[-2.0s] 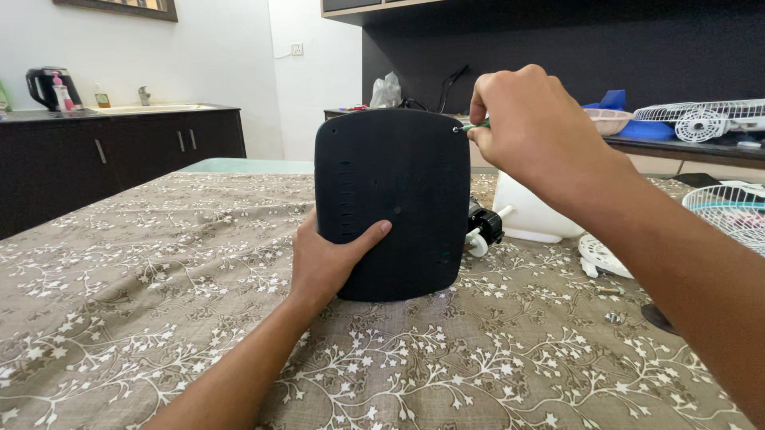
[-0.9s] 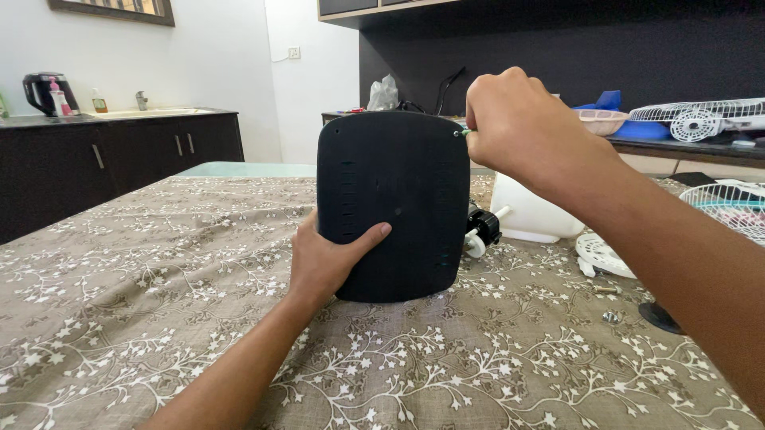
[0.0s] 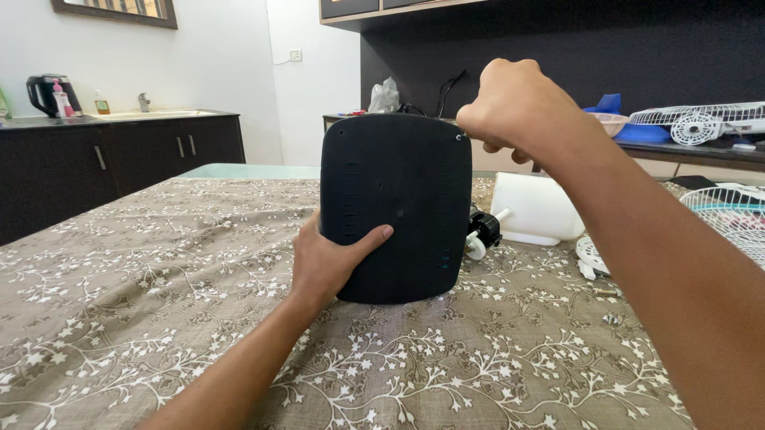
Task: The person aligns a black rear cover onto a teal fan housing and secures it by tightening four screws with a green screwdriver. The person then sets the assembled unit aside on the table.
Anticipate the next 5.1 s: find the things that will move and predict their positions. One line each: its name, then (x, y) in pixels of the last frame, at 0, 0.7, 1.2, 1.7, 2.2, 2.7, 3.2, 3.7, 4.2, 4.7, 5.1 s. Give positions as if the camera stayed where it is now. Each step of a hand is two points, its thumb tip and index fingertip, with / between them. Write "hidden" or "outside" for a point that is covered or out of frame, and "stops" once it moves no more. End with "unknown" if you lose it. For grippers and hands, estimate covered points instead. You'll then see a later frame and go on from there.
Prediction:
green screwdriver: (466, 135) (471, 132) (470, 136) (466, 133) (486, 128) (473, 135) (466, 134) (476, 138) (472, 136) (483, 134) (488, 135)
right hand: (490, 131)/(494, 141) (494, 141)/(487, 133) (484, 148)/(490, 135) (469, 128)/(486, 136) (477, 130)/(490, 129) (484, 141)/(492, 139) (489, 138)/(493, 131) (496, 154)/(503, 145) (493, 139)/(488, 137) (490, 128)/(501, 144) (489, 148)/(505, 133)

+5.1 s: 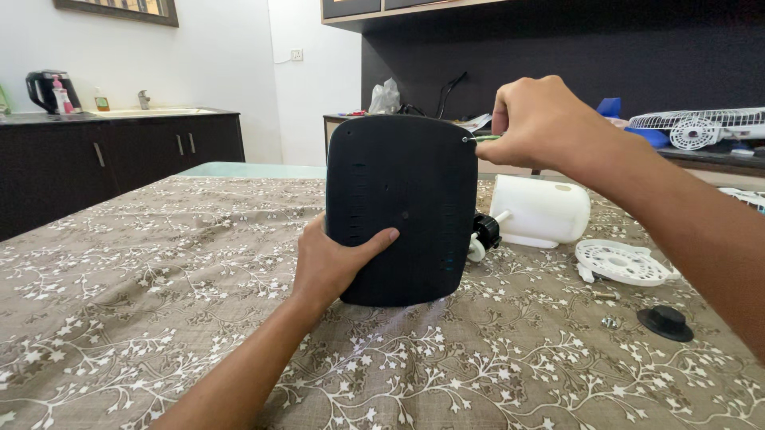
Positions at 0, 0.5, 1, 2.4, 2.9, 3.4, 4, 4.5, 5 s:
teal fan housing with black cover: (400, 210) (400, 212) (400, 210) (401, 208) (404, 210) (400, 210) (401, 209) (395, 208) (375, 211)
green screwdriver: (489, 139) (474, 140) (473, 139) (472, 138) (490, 139) (472, 139) (471, 139) (488, 208) (458, 253)
small silver screw: (465, 140) (467, 140) (465, 141) (462, 139) (468, 142) (463, 141) (460, 140) (437, 136) (437, 136)
left hand: (393, 237)/(366, 224) (393, 237)/(362, 228) (393, 237)/(366, 226) (393, 237)/(363, 226) (397, 238)/(368, 223) (379, 213)/(368, 228) (382, 216)/(365, 227) (342, 196)/(335, 195) (315, 185)/(289, 142)
right hand: (490, 152)/(506, 136) (484, 137)/(505, 145) (483, 144)/(498, 143) (479, 133)/(500, 132) (492, 157)/(512, 140) (487, 148)/(500, 148) (484, 142)/(492, 162) (456, 204)/(468, 201) (432, 247)/(438, 220)

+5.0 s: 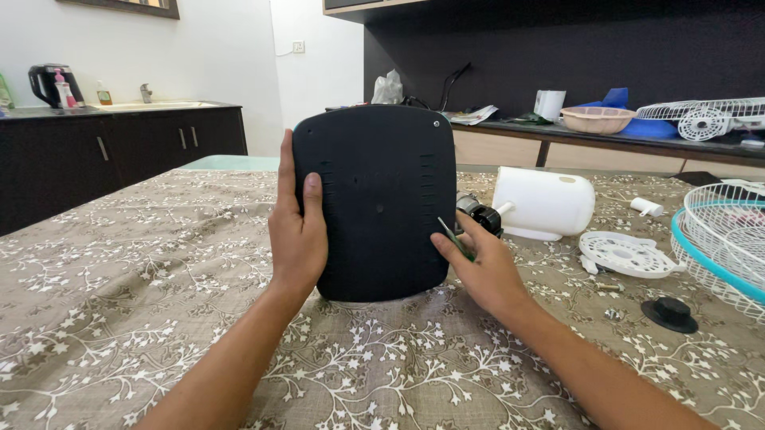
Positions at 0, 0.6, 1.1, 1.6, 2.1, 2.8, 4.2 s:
green screwdriver: (460, 245) (585, 222) (609, 263) (599, 265) (594, 258) (541, 226) (479, 238)
small silver screw: hidden hidden hidden hidden hidden (516, 241) (422, 231)
left hand: (315, 176)/(287, 132) (306, 175)/(289, 151) (306, 176)/(303, 167) (305, 177)/(304, 168) (311, 180)/(321, 183) (322, 186)/(336, 189) (421, 245)/(423, 223)
right hand: (435, 239)/(440, 212) (567, 234)/(578, 249) (598, 307)/(607, 298) (602, 311)/(601, 301) (601, 300)/(603, 295) (519, 246)/(522, 246) (431, 236)/(427, 241)

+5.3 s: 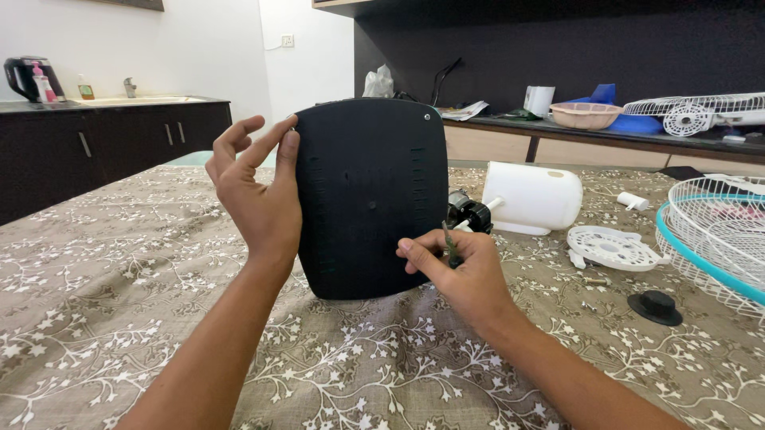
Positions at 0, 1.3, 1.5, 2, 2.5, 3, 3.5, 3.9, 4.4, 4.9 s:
green screwdriver: (451, 248) (446, 255) (446, 254) (408, 205) (353, 126) (341, 131) (322, 119) (327, 109) (317, 116) (321, 116)
left hand: (298, 136)/(296, 122) (299, 132)/(300, 117) (301, 129)/(288, 102) (298, 129)/(295, 119) stops
right hand: (407, 247)/(403, 252) (400, 256)/(398, 264) (399, 256)/(396, 263) (401, 223)/(396, 188) (341, 137)/(339, 118) (330, 141)/(326, 118) (317, 128)/(316, 106) (295, 114)/(310, 97) (301, 123)/(307, 100) (301, 121)/(306, 97)

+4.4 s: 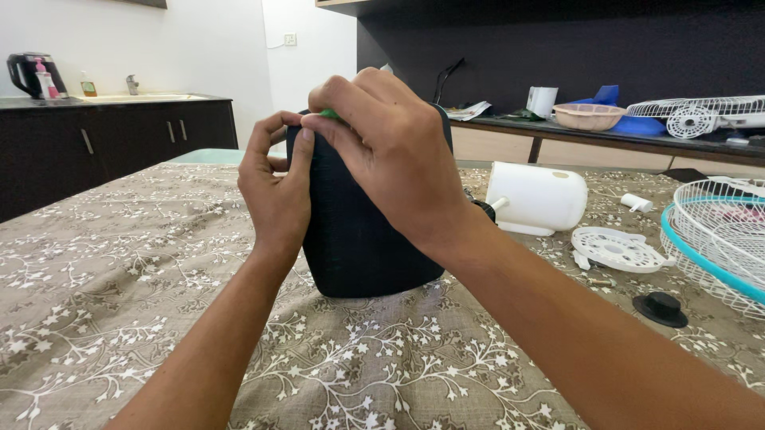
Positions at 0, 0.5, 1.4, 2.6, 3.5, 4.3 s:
green screwdriver: (327, 115) (332, 115) (319, 105) (330, 102) (320, 98) (302, 98)
right hand: (311, 122)/(318, 99) (312, 120)/(318, 96) (299, 119)/(319, 91) (305, 112)/(328, 90) (287, 105)/(318, 89) (274, 96)/(284, 86)

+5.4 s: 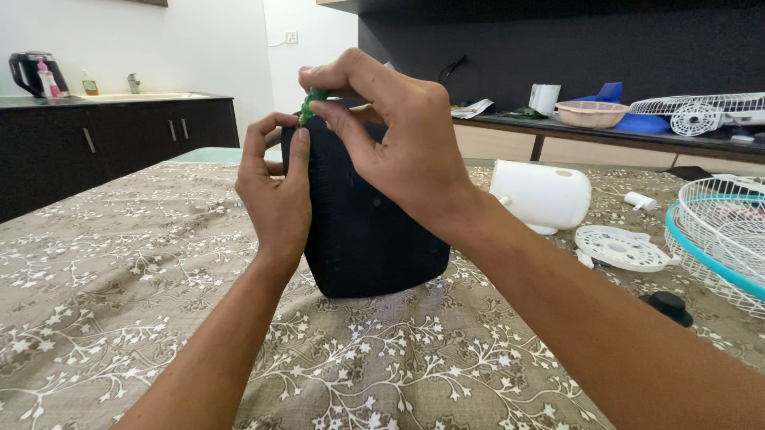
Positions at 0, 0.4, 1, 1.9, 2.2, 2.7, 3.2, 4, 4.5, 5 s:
teal fan housing with black cover: (372, 197) (372, 196) (392, 193) (391, 195) (388, 194) (389, 194) (390, 195) (404, 192) stops
green screwdriver: (312, 103) (324, 98) (318, 116) (369, 83) (351, 96) (340, 134) (370, 116) (366, 125) (388, 111) (389, 117)
small silver screw: (299, 125) (297, 123) (311, 120) (331, 116) (328, 115) (328, 114) (329, 116) (351, 112) stops
left hand: (304, 131)/(295, 121) (321, 142)/(299, 119) (364, 182)/(327, 134) (365, 179)/(329, 133) (365, 179)/(327, 129) (362, 180)/(328, 133) (365, 178)/(327, 132) (382, 178)/(342, 132) stops
right hand: (317, 105)/(308, 80) (332, 98)/(324, 70) (312, 126)/(299, 103) (371, 68)/(385, 50) (337, 97)/(358, 86) (315, 135)/(357, 133) (359, 116)/(359, 91) (373, 125)/(398, 126) (377, 114)/(385, 103) (382, 121)/(388, 108)

